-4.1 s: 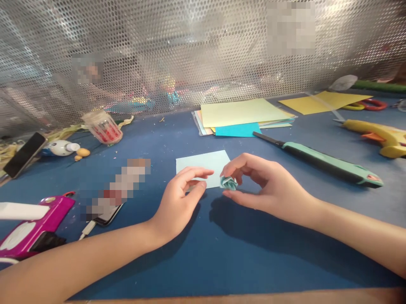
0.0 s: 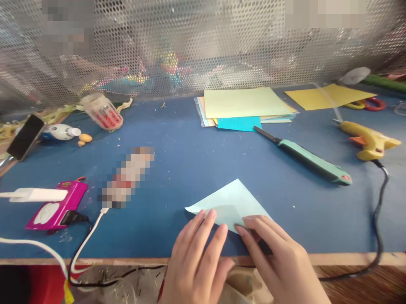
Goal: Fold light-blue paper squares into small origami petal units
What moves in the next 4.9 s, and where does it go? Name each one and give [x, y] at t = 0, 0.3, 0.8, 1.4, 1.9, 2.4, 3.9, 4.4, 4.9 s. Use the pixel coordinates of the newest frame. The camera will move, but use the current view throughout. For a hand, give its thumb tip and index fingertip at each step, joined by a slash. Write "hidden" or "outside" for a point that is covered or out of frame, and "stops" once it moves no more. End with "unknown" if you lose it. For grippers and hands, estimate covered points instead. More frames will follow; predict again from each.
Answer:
left hand: [221, 252]/[222, 225] [243, 257]/[223, 213] [211, 241]/[218, 215] [211, 234]/[219, 212] [210, 234]/[218, 212] [214, 235]/[218, 214] [214, 233]/[223, 208] [203, 264]/[189, 207] [162, 248]/[171, 225]
right hand: [243, 229]/[239, 234] [241, 218]/[229, 201] [240, 216]/[228, 201] [238, 213]/[228, 197] [237, 216]/[228, 197] [236, 215]/[227, 196] unknown

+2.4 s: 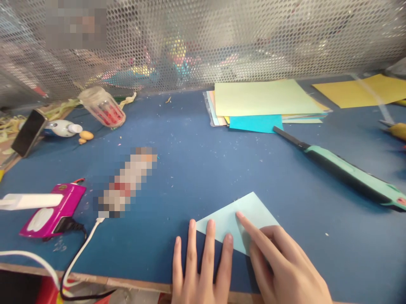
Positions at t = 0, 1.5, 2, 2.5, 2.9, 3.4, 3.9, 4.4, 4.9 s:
light-blue paper sheet: [240, 224] [242, 227] [245, 232] [252, 231] [247, 259] [239, 246] [240, 237] [239, 223] [232, 217]
left hand: [222, 261]/[228, 236] [222, 259]/[235, 233] [208, 296]/[193, 229] [157, 289]/[169, 262] [197, 269]/[238, 249] outside/[240, 215] [238, 267]/[235, 234] [232, 222]/[251, 207] [247, 286]/[242, 223]

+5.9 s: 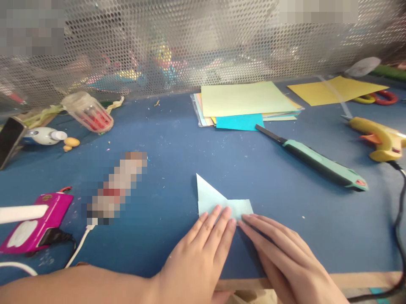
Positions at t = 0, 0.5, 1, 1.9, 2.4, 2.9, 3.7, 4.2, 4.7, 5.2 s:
light-blue paper sheet: [219, 209] [221, 209] [222, 211] [241, 228] [244, 247] [236, 220] [238, 211] [231, 209] stops
green and black utility knife: [313, 160] [313, 160] [313, 160] [313, 160] [328, 160] [332, 219] [308, 209] [298, 211] [298, 215] [298, 217]
left hand: [239, 285]/[235, 222] outside/[221, 224] outside/[219, 230] [230, 242]/[232, 201] [243, 250]/[242, 227] [242, 222]/[239, 216] [238, 207]/[230, 206] [255, 210]/[227, 203] [249, 203]/[227, 200] [249, 203]/[227, 200]
right hand: [264, 249]/[242, 227] [256, 260]/[242, 227] [237, 266]/[224, 228] [318, 189]/[324, 164] [355, 168]/[333, 151] [392, 213]/[356, 188] [325, 214]/[298, 193] [315, 219]/[284, 203] [312, 226]/[286, 205] [313, 233]/[287, 209]

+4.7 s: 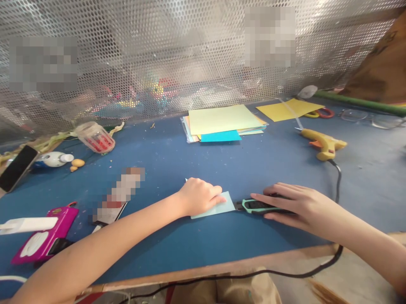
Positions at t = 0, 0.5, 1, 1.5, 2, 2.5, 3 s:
green and black utility knife: [263, 205] [262, 207] [260, 208] [255, 210] [249, 212] [245, 214] hidden
right hand: [268, 210]/[251, 198] [268, 214]/[252, 200] [263, 213]/[247, 200] [258, 216]/[243, 201] [252, 218]/[239, 203] [248, 220]/[235, 205] unknown

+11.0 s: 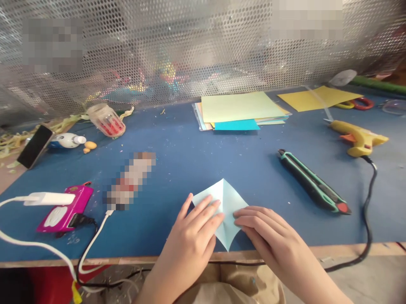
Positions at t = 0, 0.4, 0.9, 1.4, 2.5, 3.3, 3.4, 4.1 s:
light-blue paper sheet: [223, 213] [222, 209] [219, 198] [216, 197] [216, 195] [217, 196] stops
left hand: [207, 224]/[226, 219] [211, 220]/[223, 226] [215, 214]/[228, 198] [246, 261]/[228, 204] [221, 223]/[229, 201] [230, 251]/[226, 200] [233, 251]/[226, 199] [233, 269]/[219, 202]
right hand: [249, 225]/[238, 229] [248, 225]/[239, 226] [238, 201]/[235, 203] [232, 198]/[222, 189] [230, 194]/[220, 181] [227, 195]/[221, 182] [229, 195]/[220, 183] [226, 200]/[222, 185]

